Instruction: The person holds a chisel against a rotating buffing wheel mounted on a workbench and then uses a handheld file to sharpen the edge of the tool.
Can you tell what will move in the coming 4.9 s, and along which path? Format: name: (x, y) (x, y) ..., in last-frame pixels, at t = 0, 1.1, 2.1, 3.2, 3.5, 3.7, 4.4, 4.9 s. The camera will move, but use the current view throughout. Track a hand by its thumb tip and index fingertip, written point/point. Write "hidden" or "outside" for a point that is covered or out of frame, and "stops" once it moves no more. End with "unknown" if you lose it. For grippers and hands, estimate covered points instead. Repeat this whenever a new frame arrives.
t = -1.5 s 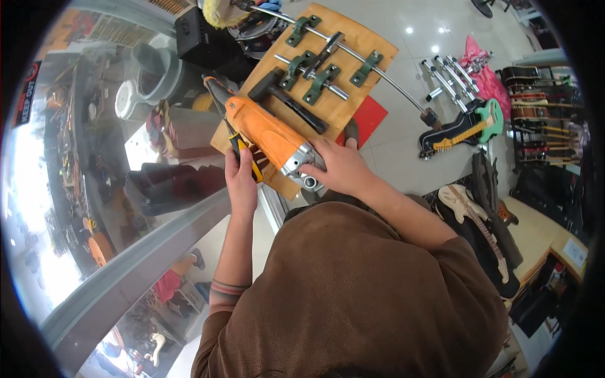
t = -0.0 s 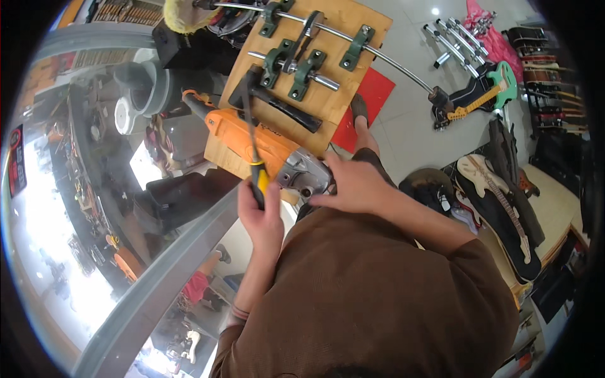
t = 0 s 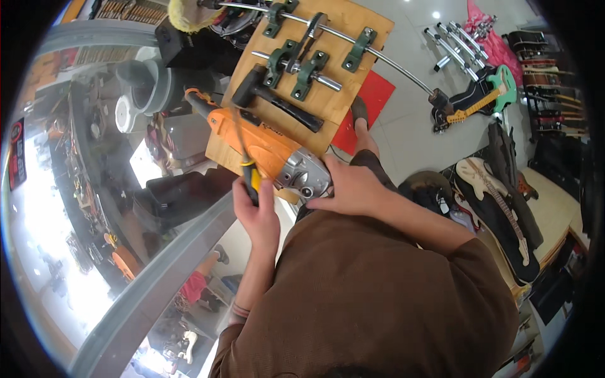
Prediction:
metal file with yellow and black handle: (245, 156) (192, 130) (303, 168) (322, 157) (320, 160) stops
orange angle grinder: (264, 145) (226, 128) stops
left hand: (267, 180)/(260, 173) (212, 127)/(211, 130) (296, 205)/(282, 177) (311, 198)/(315, 167) (310, 199)/(314, 167) (314, 196)/(316, 166) (310, 200)/(314, 171) (313, 197)/(318, 167)
right hand: (314, 197)/(331, 170) (263, 189)/(279, 162) (342, 129)/(336, 136) (341, 118)/(337, 133) (340, 119)/(335, 133) (341, 117)/(335, 131) (339, 125)/(336, 136) (341, 120)/(337, 132)

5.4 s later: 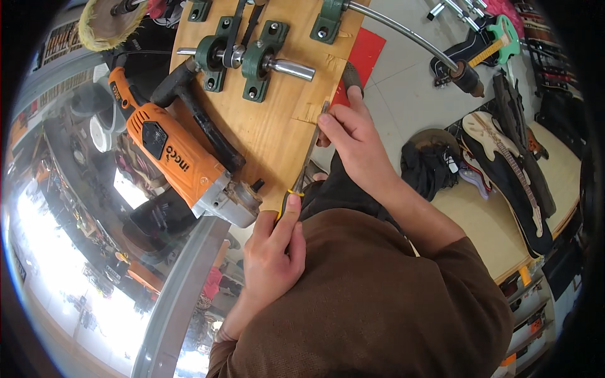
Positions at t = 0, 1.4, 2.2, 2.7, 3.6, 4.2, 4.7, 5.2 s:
metal file with yellow and black handle: (301, 180) (299, 165) (300, 177) (308, 166) (304, 175) (306, 172) (306, 166) (303, 167)
left hand: (297, 225)/(296, 192) (294, 217)/(296, 182) (293, 228)/(296, 194) (302, 212)/(302, 177) (294, 229)/(297, 192) (301, 223)/(300, 187) (302, 215)/(301, 182) (296, 219)/(299, 185)
right hand: (323, 116)/(323, 128) (323, 104)/(320, 106) (329, 110)/(320, 101) (332, 99)/(328, 100) (333, 106)/(323, 89) (333, 102)/(325, 100) (334, 102)/(319, 92) (331, 103)/(319, 98)

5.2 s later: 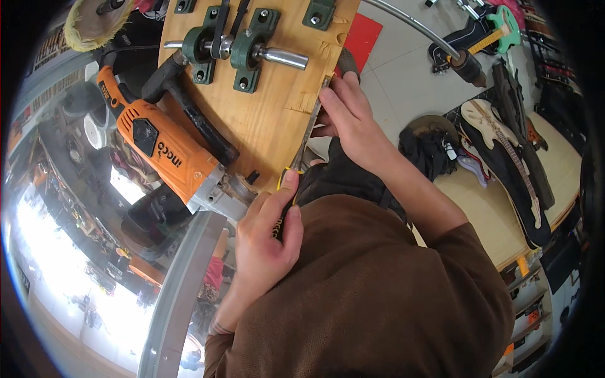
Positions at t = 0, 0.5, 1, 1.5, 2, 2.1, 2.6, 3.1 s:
metal file with yellow and black handle: (298, 159) (309, 154) (301, 173) (299, 172) (305, 154) (307, 151) (315, 140) (309, 134)
left hand: (292, 212)/(294, 178) (307, 191)/(307, 157) (296, 223)/(296, 191) (294, 222)/(294, 188) (299, 205)/(301, 171) (303, 202)/(304, 169) (313, 187)/(312, 154) (304, 189)/(304, 151)
right hand: (326, 92)/(313, 88) (334, 87)/(321, 78) (333, 100)/(318, 81) (326, 100)/(316, 79) (336, 81)/(313, 81) (338, 80)/(313, 80) (340, 72)/(322, 76) (332, 82)/(315, 80)

